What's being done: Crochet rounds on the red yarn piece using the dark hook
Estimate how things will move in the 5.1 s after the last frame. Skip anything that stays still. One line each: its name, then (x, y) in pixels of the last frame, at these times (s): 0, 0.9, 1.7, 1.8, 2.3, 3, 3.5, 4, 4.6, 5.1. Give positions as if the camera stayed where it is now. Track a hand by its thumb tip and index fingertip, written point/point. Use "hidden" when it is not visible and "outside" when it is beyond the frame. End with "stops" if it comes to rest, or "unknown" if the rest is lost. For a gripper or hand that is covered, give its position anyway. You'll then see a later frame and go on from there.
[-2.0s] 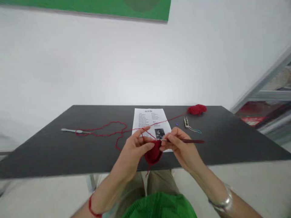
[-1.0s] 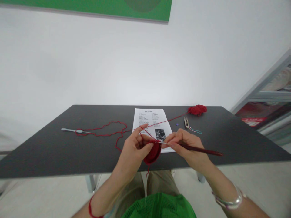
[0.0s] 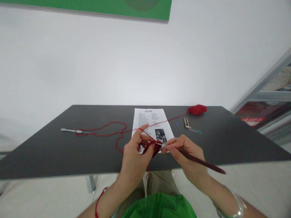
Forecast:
red crochet piece with trailing yarn: (153, 149) (155, 150) (153, 156) (153, 158) (154, 149) (151, 147) (155, 153) (154, 157) (149, 156) (145, 163)
dark crochet hook: (192, 158) (183, 174) (178, 167) (176, 170) (184, 152) (181, 178) (176, 142) (180, 158) (188, 153) (189, 147)
left hand: (154, 144)/(149, 127) (154, 142)/(150, 130) (160, 147)/(150, 126) (160, 147)/(153, 128) (153, 142)/(145, 121) (147, 142)/(151, 125) (157, 143)/(153, 125) (160, 146)/(152, 124) (157, 146)/(154, 128) (155, 156)/(158, 137)
right hand: (168, 147)/(169, 153) (164, 153)/(165, 160) (162, 153)/(161, 156) (163, 155)/(159, 161) (166, 147)/(171, 149) (166, 160)/(164, 172) (165, 139)/(169, 141) (160, 147)/(162, 149) (168, 149)/(171, 150) (172, 153)/(176, 150)

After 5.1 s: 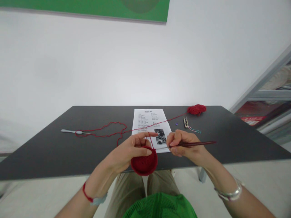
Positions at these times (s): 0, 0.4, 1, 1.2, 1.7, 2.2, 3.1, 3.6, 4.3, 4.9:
red crochet piece with trailing yarn: (144, 161) (152, 151) (152, 153) (153, 153) (157, 153) (157, 152) (156, 152) (156, 152) (154, 151) (154, 151)
dark crochet hook: (187, 145) (175, 139) (176, 140) (178, 143) (175, 142) (174, 142) (175, 143) (175, 143) (180, 143) (184, 150)
left hand: (154, 154)/(157, 136) (155, 143)/(152, 127) (157, 145)/(153, 129) (158, 144)/(153, 128) (157, 143)/(155, 129) (155, 139)/(154, 128) (157, 143)/(154, 128) (157, 143)/(153, 128) (155, 143)/(151, 127) (153, 142)/(149, 126)
right hand: (170, 151)/(174, 148) (165, 138)/(168, 139) (164, 137)/(165, 139) (163, 138)/(161, 139) (160, 142)/(163, 139) (161, 142)/(164, 139) (160, 142)/(163, 140) (161, 143)/(163, 140) (166, 142)/(168, 143) (164, 145)/(166, 150)

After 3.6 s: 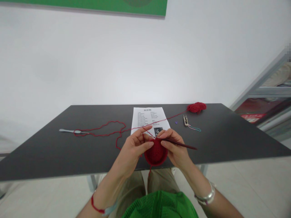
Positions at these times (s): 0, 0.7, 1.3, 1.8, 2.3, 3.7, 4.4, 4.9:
red crochet piece with trailing yarn: (156, 152) (154, 151) (153, 150) (155, 148) (154, 146) (154, 146) (154, 147) (153, 149)
dark crochet hook: (176, 143) (181, 142) (185, 150) (181, 171) (181, 161) (182, 157) (183, 169) (186, 154)
left hand: (156, 142)/(153, 127) (155, 143)/(151, 126) (153, 141)/(149, 125) (149, 141)/(149, 132) (148, 140)/(150, 139) (150, 140)/(147, 124) (147, 140)/(153, 128) (147, 141)/(154, 139)
right hand: (161, 142)/(163, 140) (166, 142)/(168, 143) (164, 145)/(166, 150) (161, 150)/(161, 158) (162, 148)/(161, 151) (163, 148)/(163, 151) (164, 152)/(162, 161) (164, 147)/(165, 151)

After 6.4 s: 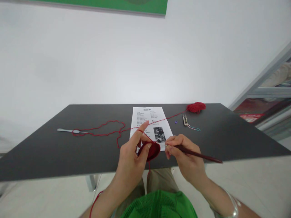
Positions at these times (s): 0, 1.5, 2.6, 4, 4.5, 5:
red crochet piece with trailing yarn: (152, 151) (153, 154) (156, 157) (156, 161) (149, 164) (143, 170)
dark crochet hook: (190, 152) (181, 148) (178, 144) (177, 142) (178, 143) (187, 152)
left hand: (146, 144)/(149, 123) (155, 144)/(139, 117) (152, 145)/(146, 122) (160, 150)/(149, 122) (158, 152)/(151, 124) (155, 161)/(156, 130)
right hand: (168, 147)/(170, 150) (167, 144)/(171, 145) (169, 144)/(171, 144) (167, 142)/(170, 143) (168, 143)/(171, 144) (169, 154)/(173, 153)

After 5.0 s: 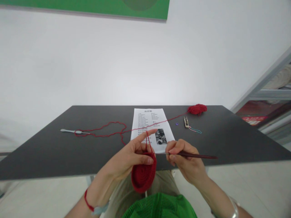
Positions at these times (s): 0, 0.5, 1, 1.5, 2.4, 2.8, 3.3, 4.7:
red crochet piece with trailing yarn: (144, 172) (137, 172) (138, 168) (154, 163) (161, 164) (157, 163) (155, 158) (150, 167)
dark crochet hook: (187, 155) (194, 167) (183, 157) (173, 147) (175, 148) (177, 150) (183, 154) (188, 152)
left hand: (156, 163)/(157, 132) (150, 170)/(163, 140) (149, 168)/(163, 144) (158, 154)/(151, 130) (159, 153)/(156, 133) (159, 154)/(154, 132) (160, 150)/(146, 128) (156, 157)/(158, 136)
right hand: (169, 156)/(174, 156) (170, 169)/(173, 174) (171, 163)/(174, 162) (163, 145)/(167, 146) (166, 152)/(169, 148) (164, 153)/(168, 150) (162, 150)/(162, 151) (173, 155)/(177, 153)

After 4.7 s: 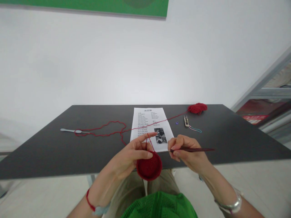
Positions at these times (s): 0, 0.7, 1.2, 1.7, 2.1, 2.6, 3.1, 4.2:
red crochet piece with trailing yarn: (149, 166) (157, 164) (154, 177) (140, 174) (125, 167) (122, 164) (123, 162) (123, 161)
dark crochet hook: (187, 150) (179, 153) (170, 163) (162, 167) (147, 159) (143, 158) stops
left hand: (155, 156)/(157, 135) (160, 154)/(155, 130) (151, 166)/(150, 147) (143, 157)/(142, 157) (126, 151)/(126, 152) (125, 149)/(124, 151) stops
right hand: (173, 153)/(176, 152) (160, 151)/(162, 149) (157, 166)/(160, 163) (144, 168)/(145, 166) (154, 133)/(148, 131) (150, 115)/(148, 116) (148, 130)/(144, 126) (152, 141)/(144, 132)

